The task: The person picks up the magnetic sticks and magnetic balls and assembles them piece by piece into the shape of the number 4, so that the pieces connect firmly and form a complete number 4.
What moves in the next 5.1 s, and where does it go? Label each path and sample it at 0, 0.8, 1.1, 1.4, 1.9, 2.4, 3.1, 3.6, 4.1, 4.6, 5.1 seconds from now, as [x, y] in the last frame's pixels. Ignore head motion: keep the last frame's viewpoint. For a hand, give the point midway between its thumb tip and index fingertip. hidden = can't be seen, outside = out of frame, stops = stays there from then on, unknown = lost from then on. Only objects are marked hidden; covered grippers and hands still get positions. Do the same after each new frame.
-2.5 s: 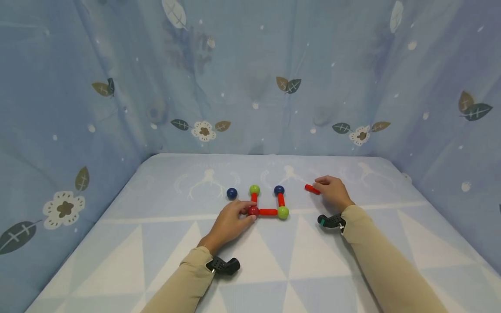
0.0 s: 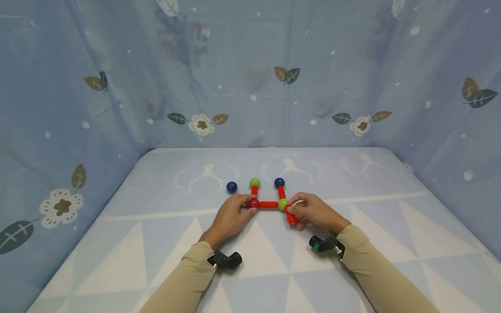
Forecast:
left hand: [254, 204] [254, 202] [255, 200] [254, 200] [253, 199] [253, 200] [253, 199] [252, 196] [234, 184] [233, 186] [233, 189]
right hand: [287, 210] [284, 209] [284, 207] [284, 207] [284, 207] [283, 207] [286, 203] [283, 197] stops

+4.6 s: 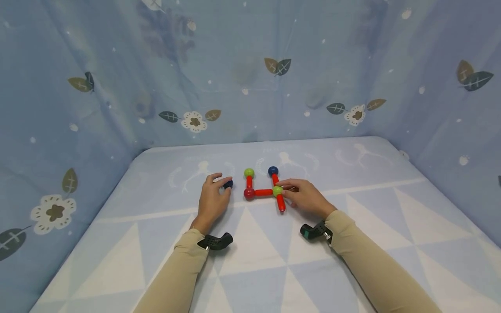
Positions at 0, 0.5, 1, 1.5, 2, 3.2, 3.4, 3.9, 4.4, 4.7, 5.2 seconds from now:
blue magnetic ball: [228, 183] [227, 185] [226, 187] [233, 184] [246, 189] [270, 211] [273, 213] [277, 216] stops
left hand: [227, 183] [228, 185] [227, 187] [233, 184] [246, 188] [273, 214] [275, 216] [278, 218] stops

